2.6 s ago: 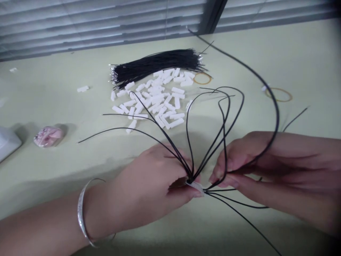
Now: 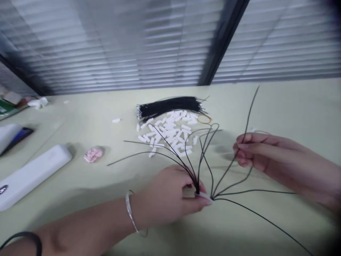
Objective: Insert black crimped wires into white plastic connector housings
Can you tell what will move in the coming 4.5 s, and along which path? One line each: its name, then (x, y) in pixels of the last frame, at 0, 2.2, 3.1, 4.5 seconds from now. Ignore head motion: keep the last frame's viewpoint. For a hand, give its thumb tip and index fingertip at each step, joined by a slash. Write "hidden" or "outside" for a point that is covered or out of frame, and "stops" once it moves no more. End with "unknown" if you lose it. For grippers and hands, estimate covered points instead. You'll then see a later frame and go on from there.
black crimped wire: hidden (285, 143) (280, 162) (282, 199)
left hand: (211, 204)/(205, 200) (206, 203)/(201, 200) (209, 187)/(204, 194) (212, 209)/(203, 200)

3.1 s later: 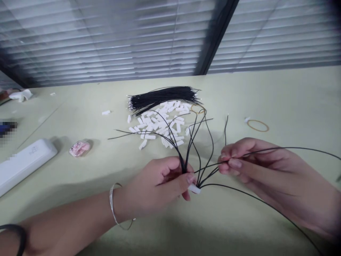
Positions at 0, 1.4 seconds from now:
black crimped wire: (272, 149) (272, 187)
left hand: (197, 178)/(192, 184) (201, 199)/(192, 191)
right hand: (226, 162)/(229, 160) (208, 182)/(208, 189)

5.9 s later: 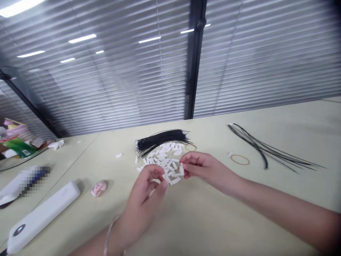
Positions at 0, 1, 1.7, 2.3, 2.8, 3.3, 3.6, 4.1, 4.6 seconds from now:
white plastic connector housing: (182, 170) (176, 183) (180, 202) (181, 210) (183, 212) (184, 214) (186, 215) (188, 218) (190, 219)
black crimped wire: hidden (161, 141) (215, 196) (215, 203) (213, 205) (215, 205) (217, 208) (218, 209) (220, 210)
left hand: (168, 178)/(166, 170) (179, 184)/(178, 184) (183, 208)/(188, 204) (183, 212)/(187, 216) (183, 214)/(190, 219) (185, 215)/(190, 221) (186, 215)/(192, 220) (187, 218)/(190, 222) (187, 221)/(190, 225)
right hand: (179, 163)/(179, 166) (147, 142)/(147, 140) (197, 203)/(206, 216) (196, 212)/(201, 224) (196, 214)/(197, 220) (197, 211)/(204, 224) (198, 211)/(204, 225) (204, 219)/(210, 230) (204, 220)/(210, 232)

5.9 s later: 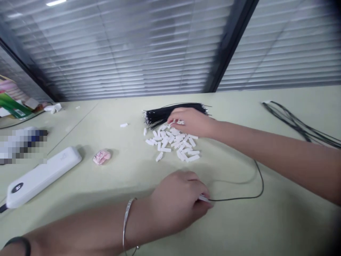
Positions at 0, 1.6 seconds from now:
black crimped wire: (262, 191) (278, 224)
black crimped wire: (178, 117) (259, 185)
right hand: (170, 126)/(170, 125) (230, 180)/(229, 189)

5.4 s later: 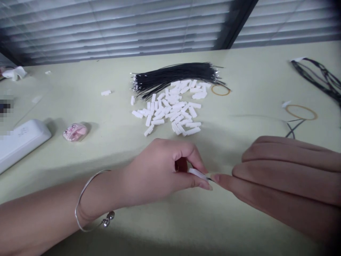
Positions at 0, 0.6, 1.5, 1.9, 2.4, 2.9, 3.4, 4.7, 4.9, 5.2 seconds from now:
black crimped wire: hidden (226, 185) (304, 203) (302, 202) (265, 197) (242, 192) (235, 191) hidden hidden (255, 191)
black crimped wire: (256, 174) (265, 158) (281, 145) (269, 161) (242, 183) (266, 177) (265, 179) (289, 150) (284, 153) (290, 130)
black crimped wire: hidden hidden (194, 63) hidden (294, 173) (282, 171) (285, 175) (278, 181) (274, 180) (271, 170)
left hand: (212, 186)/(200, 176) (215, 186)/(200, 175) (222, 201)/(199, 178) (209, 185)/(198, 174) (211, 188)/(195, 173) (210, 187)/(195, 173) (212, 189)/(196, 176) (203, 187)/(193, 182) (201, 187)/(194, 183) (206, 192)/(194, 181)
right hand: (244, 191)/(233, 201) (241, 186)/(223, 193) (158, 37)/(157, 39) (286, 109)/(245, 125) (224, 167)/(220, 177) (226, 173)/(228, 187) (224, 170)/(230, 187) (219, 176)/(220, 193) (213, 175)/(216, 194) (214, 165)/(223, 176)

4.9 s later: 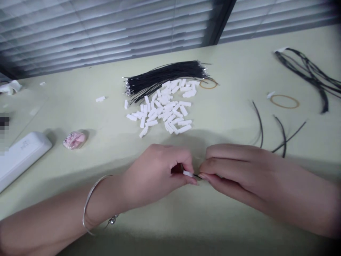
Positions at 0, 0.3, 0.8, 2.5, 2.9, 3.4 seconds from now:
black crimped wire: hidden (241, 179) (269, 176) hidden hidden hidden
black crimped wire: (262, 142) (266, 121) (262, 145) (272, 124) (265, 127) (260, 130)
black crimped wire: (256, 167) (253, 159) (276, 154) (297, 138) (281, 138) (279, 137)
black crimped wire: hidden hidden (161, 80) hidden (260, 136) (264, 134)
left hand: (195, 180)/(188, 177) (200, 185)/(187, 175) (200, 188)/(188, 176) (201, 183)/(188, 172) (197, 186)/(189, 180) (191, 177)/(194, 177)
right hand: (203, 168)/(209, 185) (203, 159)/(214, 168) (145, 97)/(148, 94) unknown

